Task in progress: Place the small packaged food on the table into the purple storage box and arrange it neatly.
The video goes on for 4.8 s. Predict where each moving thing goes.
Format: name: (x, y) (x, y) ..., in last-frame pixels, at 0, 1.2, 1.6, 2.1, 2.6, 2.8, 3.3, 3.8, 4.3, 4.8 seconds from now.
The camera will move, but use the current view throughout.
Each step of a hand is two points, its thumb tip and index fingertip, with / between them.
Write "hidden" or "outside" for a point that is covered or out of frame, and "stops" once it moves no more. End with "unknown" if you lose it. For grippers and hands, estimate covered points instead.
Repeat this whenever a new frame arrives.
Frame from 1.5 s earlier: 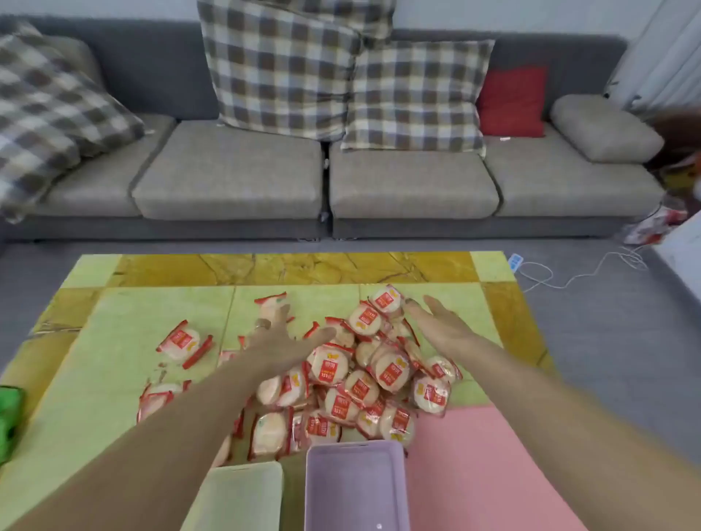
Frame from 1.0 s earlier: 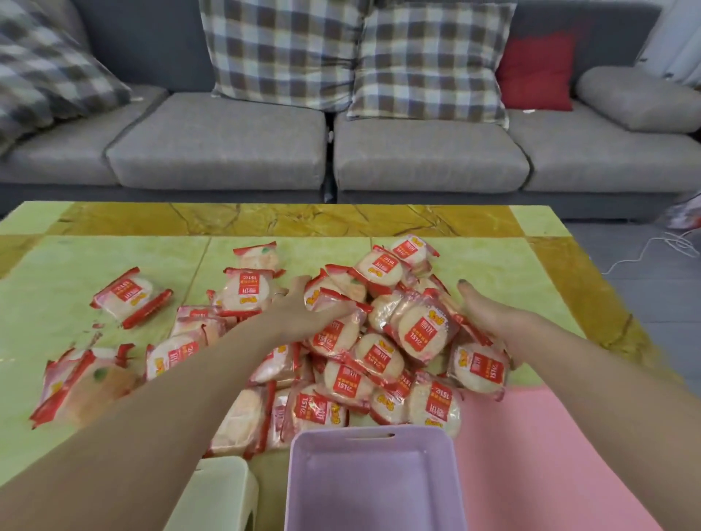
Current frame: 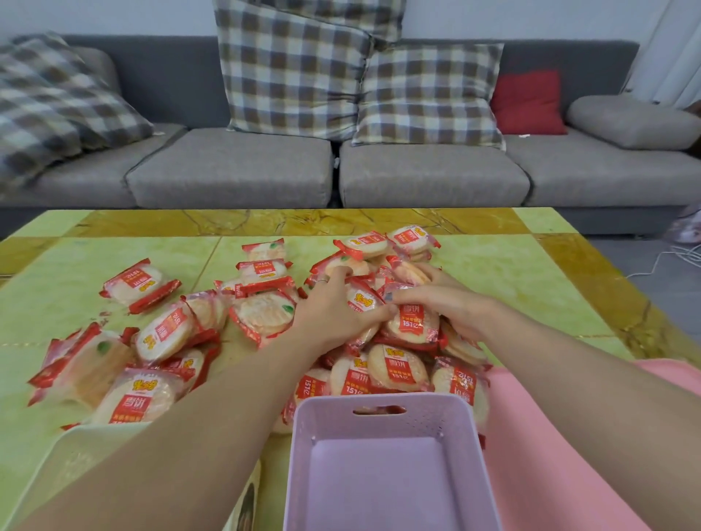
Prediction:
bunch of red-wrapped rice crackers: (386, 310) (389, 496) (408, 519) stops
bunch of red-wrapped rice crackers: hidden (382, 364) (382, 364) (382, 364) (357, 347) (359, 346) (350, 339) (343, 343) (339, 332) (374, 301)
left hand: (397, 307)/(351, 272) outside (349, 416)/(324, 423) (337, 324)/(288, 310) (331, 327)/(273, 310) (330, 323)/(286, 313) (330, 301)/(305, 312) (326, 295)/(304, 308) (349, 277)/(321, 285) (389, 208)/(341, 211)
right hand: (383, 300)/(393, 265) outside outside (423, 322)/(446, 328) (401, 326)/(406, 334) (386, 313)/(392, 351) (349, 291)/(362, 302) (335, 286)/(344, 314) (353, 261)/(324, 303) (400, 176)/(335, 233)

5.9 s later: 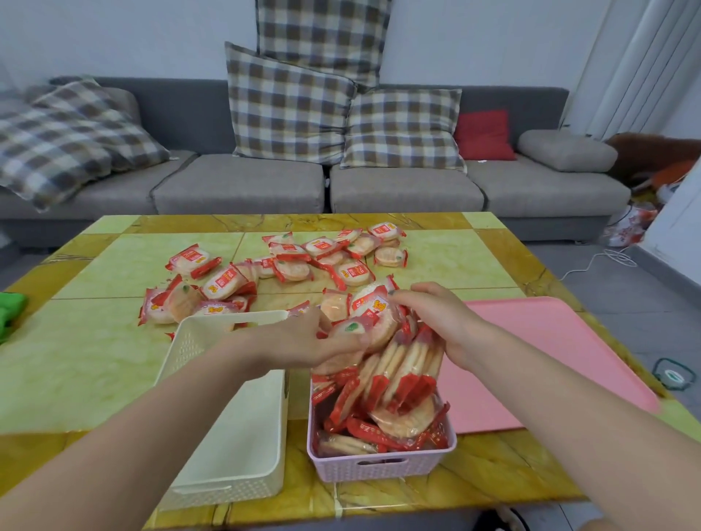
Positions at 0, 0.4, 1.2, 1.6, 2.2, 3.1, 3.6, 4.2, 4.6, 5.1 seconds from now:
bunch of red-wrapped rice crackers: (378, 356) (378, 362) (386, 368) (387, 368) (382, 370) (379, 369) (381, 371) (383, 370) (385, 368) (389, 372)
red-wrapped rice cracker packet: hidden hidden (348, 315) (351, 315) (349, 299) (341, 298) (343, 312) (341, 304) (331, 288) (349, 312)
red-wrapped rice cracker packet: (375, 307) (371, 321) (388, 327) (391, 325) (384, 325) (398, 323) (387, 324) (382, 331) (400, 314) (406, 319)
left hand: (370, 334)/(335, 332) (367, 326)/(347, 338) (334, 343)/(345, 318) (340, 314)/(341, 299) (369, 296)/(364, 299) (343, 300)/(344, 271) (347, 308)/(347, 287) (343, 298)/(341, 279) (326, 283)/(320, 269) (348, 308)/(346, 297)
right hand: (384, 304)/(400, 297) (380, 305)/(387, 298) (393, 310)/(403, 291) (399, 311)/(405, 291) (393, 287)/(382, 314) (394, 320)/(390, 292) (384, 316)/(378, 308) (376, 319)/(375, 306) (400, 300)/(404, 289) (402, 310)/(407, 297)

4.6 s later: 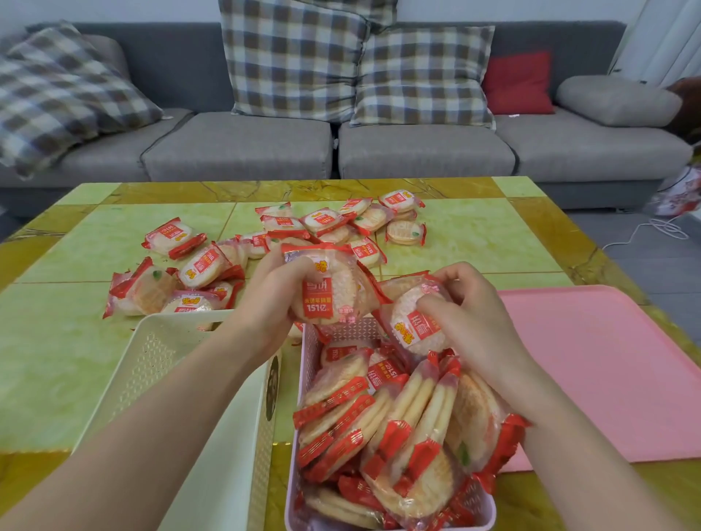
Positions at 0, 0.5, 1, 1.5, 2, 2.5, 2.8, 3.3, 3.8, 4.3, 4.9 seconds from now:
red-wrapped rice cracker packet: (325, 285) (349, 317) (349, 312) (356, 321) (359, 322) (369, 322) (371, 325) (365, 317) (381, 323) (384, 329) (390, 328)
red-wrapped rice cracker packet: (418, 320) (426, 327) (434, 319) (427, 323) (425, 327) (430, 331) (432, 328) (423, 313) (422, 313) (418, 311) (413, 309)
left hand: (318, 279)/(311, 258) (348, 314)/(346, 296) (341, 302)/(346, 272) (351, 320)/(364, 286) (365, 334)/(382, 284) (380, 334)/(366, 290) (381, 340)/(379, 302) (367, 331)/(377, 298) (389, 333)/(385, 271) (388, 333)/(383, 288) (399, 353)/(377, 294)
right hand: (418, 301)/(424, 286) (420, 314)/(428, 297) (437, 297)/(443, 281) (419, 316)/(429, 267) (422, 322)/(426, 268) (424, 315)/(435, 266) (431, 309)/(439, 273) (424, 291)/(424, 277) (424, 287)/(413, 274) (428, 289)/(414, 275) (398, 350)/(399, 278)

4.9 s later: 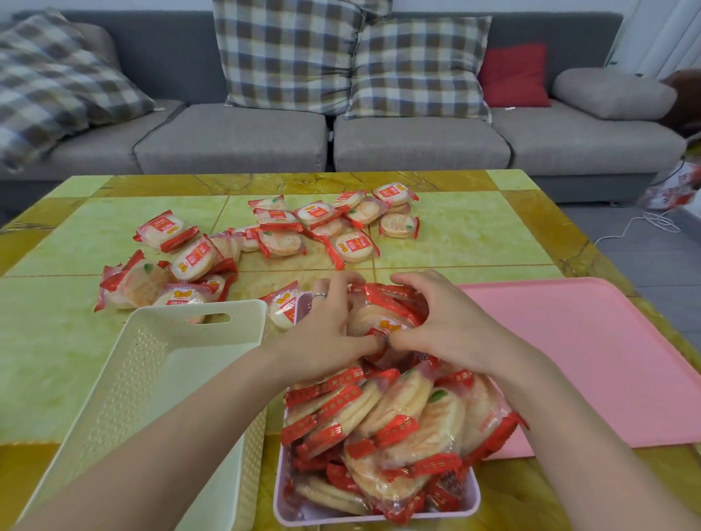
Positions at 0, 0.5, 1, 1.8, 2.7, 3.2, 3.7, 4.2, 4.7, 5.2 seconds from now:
bunch of red-wrapped rice crackers: (392, 394) (390, 397) (384, 399) (380, 401) (380, 403) (379, 400) (377, 404) (371, 401) (374, 397) (376, 396)
red-wrapped rice cracker packet: (403, 301) (397, 303) (390, 301) (380, 307) (380, 309) (378, 308) (377, 307) (374, 307) hidden hidden
left hand: (389, 344)/(367, 286) (372, 375)/(352, 327) (335, 362)/(312, 345) (341, 345)/(338, 359) (320, 341)/(317, 345) (352, 348)/(332, 348) (356, 356)/(326, 343) (333, 332)/(342, 285) (335, 334)/(356, 287) (326, 312)/(323, 280)
right hand: (387, 341)/(389, 270) (382, 342)/(384, 272) (385, 340)/(379, 269) (368, 339)/(365, 287) (373, 344)/(361, 291) (370, 347)/(366, 286) (373, 343)/(367, 287) (376, 342)/(368, 289) (376, 340)/(365, 287) (375, 339)/(365, 279)

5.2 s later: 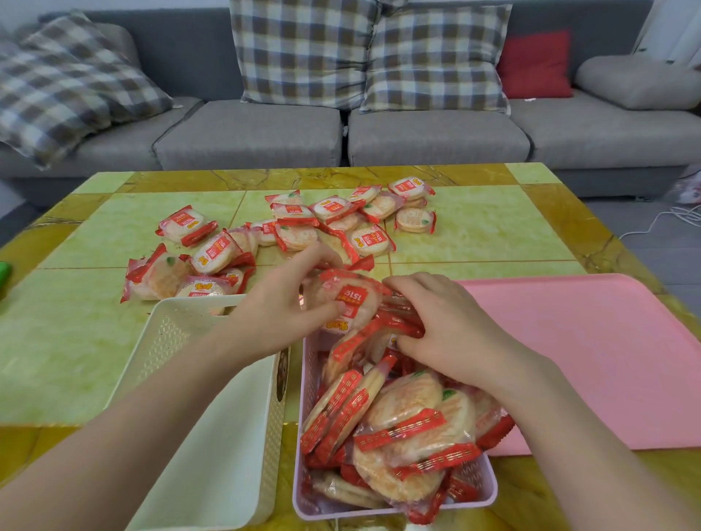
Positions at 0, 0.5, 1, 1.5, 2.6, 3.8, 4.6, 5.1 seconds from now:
bunch of red-wrapped rice crackers: (394, 389) (391, 390) (388, 388) (384, 388) (384, 388) (377, 393) stops
left hand: (344, 305)/(342, 273) (355, 333)/(348, 308) (343, 314)/(344, 315) (352, 333)/(355, 296) (321, 368)/(326, 371) (344, 375)/(345, 358) (339, 322)/(337, 314) (340, 346)/(339, 322)
right hand: (393, 332)/(383, 273) (381, 336)/(376, 295) (366, 333)/(357, 321) (364, 339)/(366, 322) (365, 335)/(361, 316) (373, 340)/(364, 325) (385, 337)/(355, 299) (371, 337)/(350, 326)

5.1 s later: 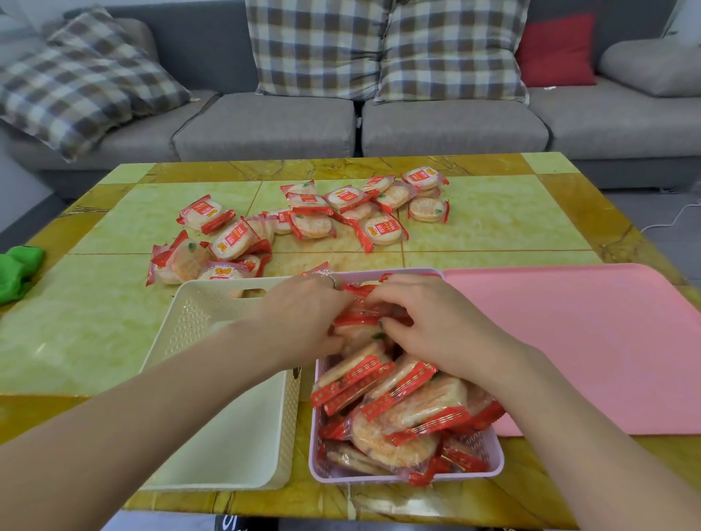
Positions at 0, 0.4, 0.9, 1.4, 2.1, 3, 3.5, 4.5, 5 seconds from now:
left hand: (354, 327)/(353, 305) (370, 324)/(355, 308) (380, 333)/(389, 288) (379, 339)/(382, 290) (366, 335)/(386, 295) (369, 316)/(388, 301) (368, 326)/(383, 290) (366, 324)/(378, 290) (379, 326)/(369, 300)
right hand: (384, 318)/(364, 307) (425, 297)/(401, 289) (423, 322)/(407, 299) (419, 322)/(415, 311) (409, 331)/(375, 268) (393, 328)/(383, 292) (401, 324)/(385, 283) (404, 323)/(382, 280) (390, 322)/(376, 272)

